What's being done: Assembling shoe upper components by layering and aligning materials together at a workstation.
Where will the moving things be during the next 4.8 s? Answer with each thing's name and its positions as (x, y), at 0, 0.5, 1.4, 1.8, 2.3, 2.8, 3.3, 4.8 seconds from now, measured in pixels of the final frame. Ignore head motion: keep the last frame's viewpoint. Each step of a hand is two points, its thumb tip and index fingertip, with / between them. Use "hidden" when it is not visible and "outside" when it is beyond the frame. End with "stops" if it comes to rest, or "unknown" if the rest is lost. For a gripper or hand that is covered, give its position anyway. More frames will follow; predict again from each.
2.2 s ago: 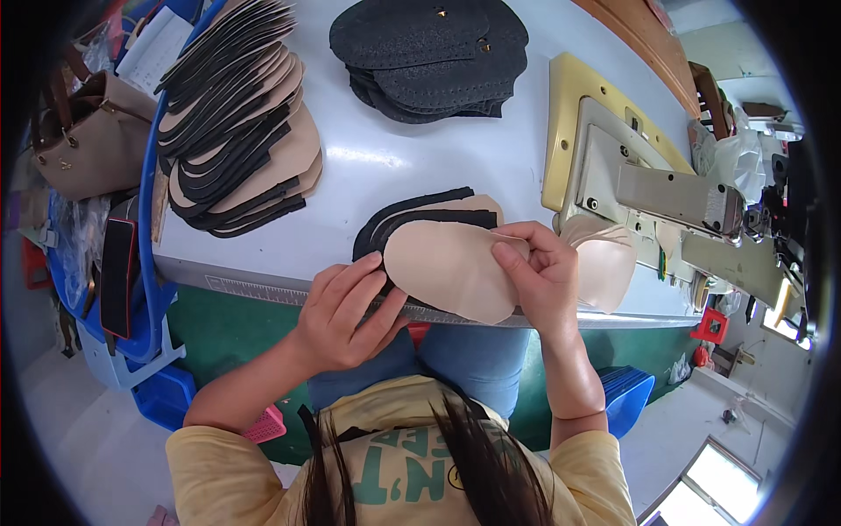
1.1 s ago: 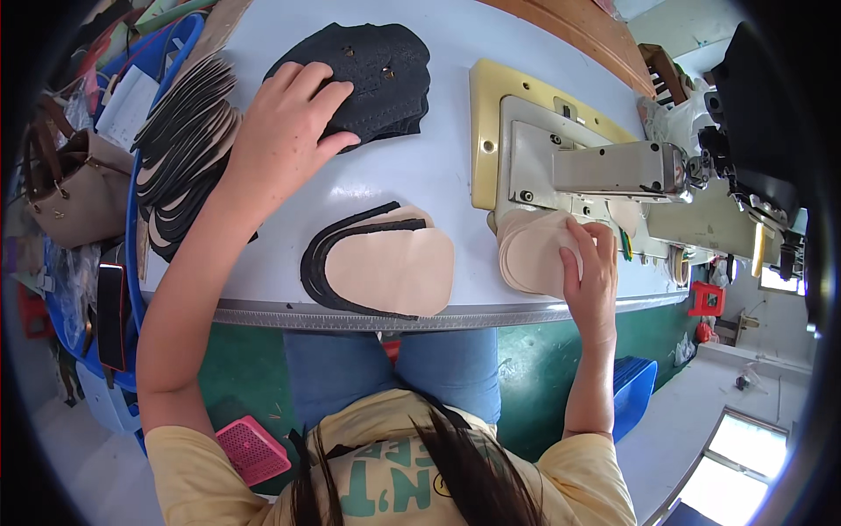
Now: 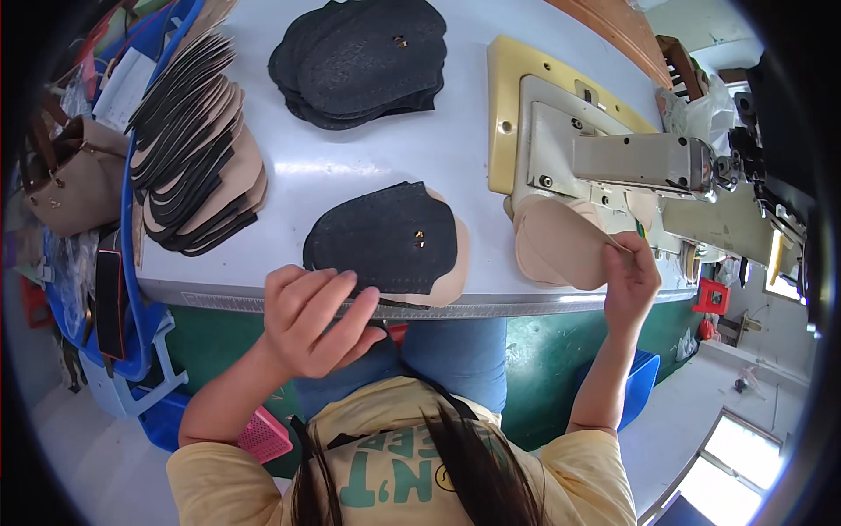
black shoe upper with gold stud: (384, 243) (363, 217) (371, 209) hidden hidden hidden hidden hidden
beige lining piece: (568, 243) (405, 253) (386, 243) (399, 241) (393, 243) (393, 243) hidden hidden
black shoe upper with gold stud: (371, 55) (371, 55) (371, 55) (371, 55) (371, 55) (369, 49) (396, 243) hidden
beige lining piece: hidden (558, 246) (558, 246) (558, 246) (561, 229) (553, 232) (557, 229) (405, 243)
left hand: (374, 312)/(372, 287) (357, 307)/(358, 286) (374, 258)/(354, 207) (376, 258)/(371, 218) (390, 140)/(386, 89) (395, 98)/(384, 52) (399, 291)/(409, 262) (360, 212)/(361, 181)
right hand: (605, 244)/(607, 241) (442, 225)/(441, 207) (428, 213)/(417, 177) (440, 219)/(430, 204) (601, 244)/(610, 234) (593, 230)/(593, 216) (598, 229)/(596, 217) (559, 249)/(564, 221)

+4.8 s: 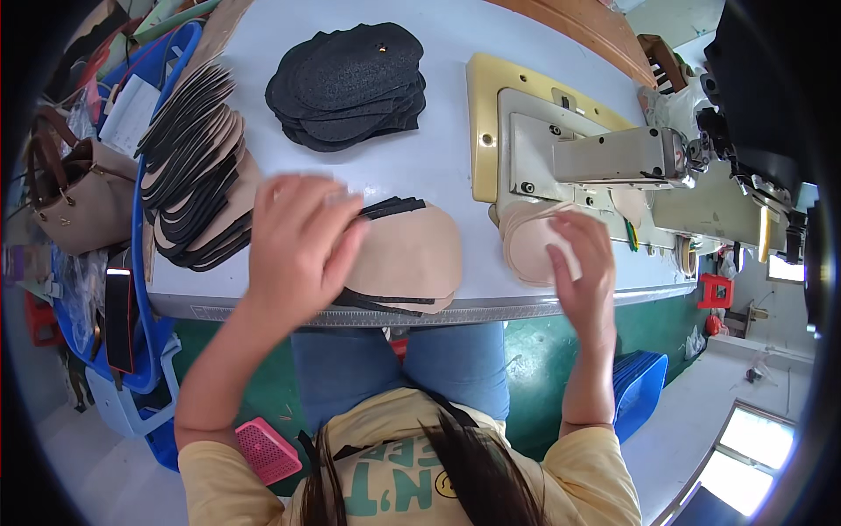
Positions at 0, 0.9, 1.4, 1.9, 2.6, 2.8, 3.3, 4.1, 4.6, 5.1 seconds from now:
black shoe upper with gold stud: (357, 66) (357, 60) (379, 245) (376, 238) hidden hidden hidden hidden hidden hidden
beige lining piece: (544, 250) (564, 245) (454, 262) (416, 253) (398, 246) (398, 246) (398, 246) hidden hidden hidden
black shoe upper with gold stud: hidden hidden (349, 72) (349, 72) (349, 72) (349, 72) (352, 74) (384, 244) (380, 233) hidden
beige lining piece: hidden hidden hidden hidden (543, 242) (543, 242) (549, 244) (447, 254) (406, 247) (394, 239)
left hand: (353, 228)/(351, 199) (329, 106)/(347, 75) (358, 321)/(363, 292) (368, 321)/(365, 293) (363, 306)/(363, 274) (363, 161)/(351, 104) (365, 117)/(361, 63) (373, 326)/(362, 286) (373, 326)/(367, 293) (378, 316)/(371, 279)
right hand: (546, 252)/(548, 224) (601, 241)/(602, 238) (513, 231)/(511, 221) (467, 222)/(464, 213) (456, 289)/(447, 255) (560, 237)/(556, 212) (572, 231)/(583, 219) (508, 230)/(501, 220) (470, 221)/(461, 214) (446, 274)/(435, 254)

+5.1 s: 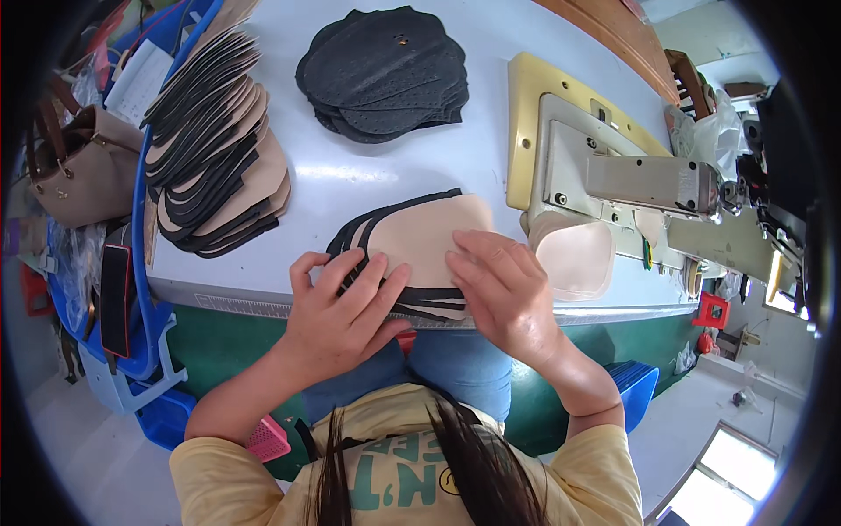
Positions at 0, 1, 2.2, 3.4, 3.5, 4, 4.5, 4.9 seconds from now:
black shoe upper with gold stud: (378, 53) (456, 201) (408, 227) hidden hidden hidden hidden hidden
beige lining piece: (576, 259) (567, 257) (442, 248) (434, 239) (434, 239) hidden hidden hidden
black shoe upper with gold stud: hidden (404, 83) (404, 83) (406, 83) (401, 90) (427, 249) (418, 245) (418, 245)
beige lining piece: hidden hidden hidden (558, 258) (558, 258) (563, 255) (559, 304) (451, 260)
left hand: (397, 314)/(395, 277) (416, 227)/(467, 189) (400, 323)/(400, 292) (390, 129)/(407, 68) (383, 123)/(408, 70) (444, 316)/(439, 231) (409, 332)/(401, 297) (410, 329)/(403, 300)
right hand: (471, 277)/(464, 257) (594, 246)/(600, 237) (483, 214)/(474, 200) (585, 242)/(588, 221) (582, 242)/(586, 223) (584, 259)/(602, 265) (572, 299)/(569, 288) (498, 236)/(497, 223)

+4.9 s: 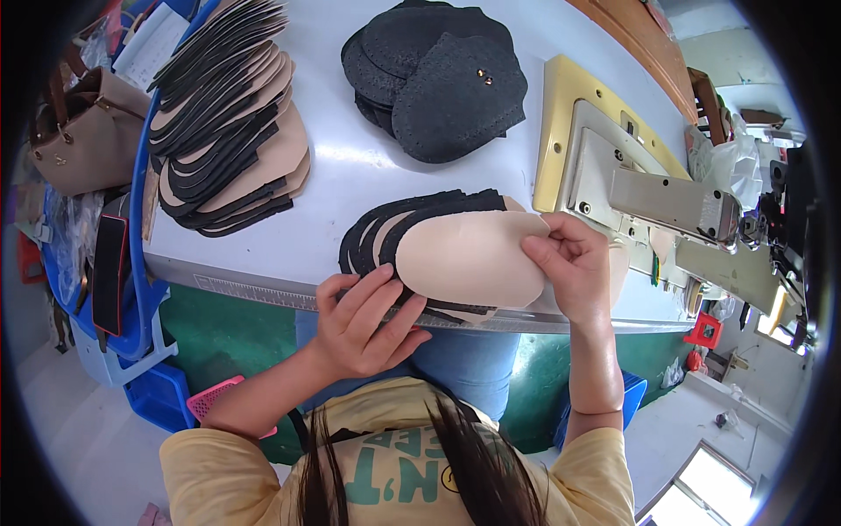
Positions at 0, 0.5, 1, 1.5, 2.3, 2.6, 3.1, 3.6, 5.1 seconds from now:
black shoe upper with gold stud: (457, 97) (457, 97) (457, 97) (447, 80) (445, 232) (445, 232) (445, 232) hidden hidden
beige lining piece: hidden hidden (586, 269) (587, 271) (494, 256) (484, 254) (478, 249) (484, 251) hidden
black shoe upper with gold stud: hidden hidden hidden hidden (439, 45) (439, 45) (439, 45) (439, 45) (482, 244)
left hand: (421, 326)/(418, 296) (423, 325)/(421, 294) (429, 267)/(431, 228) (458, 121)/(483, 80) (426, 320)/(434, 296) (429, 321)/(438, 299) (452, 282)/(441, 226) (462, 270)/(446, 204) (487, 308)/(502, 236)
right hand: (523, 239)/(522, 226) (513, 243)/(519, 222) (560, 286)/(567, 263) (607, 268)/(621, 259) (535, 236)/(532, 216) (520, 232)/(515, 214) (511, 230)/(509, 193) (513, 240)/(516, 223) (653, 273)/(657, 257)

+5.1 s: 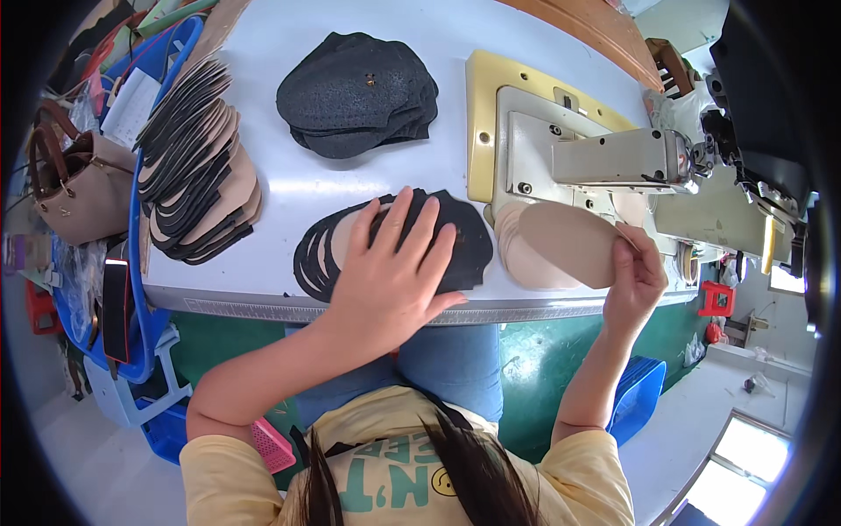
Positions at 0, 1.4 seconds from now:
black shoe upper with gold stud: (431, 243) (398, 221)
beige lining piece: (574, 243) (427, 247)
left hand: (447, 303)/(443, 231) (403, 318)/(393, 275)
right hand: (618, 241)/(620, 224) (469, 227)/(473, 220)

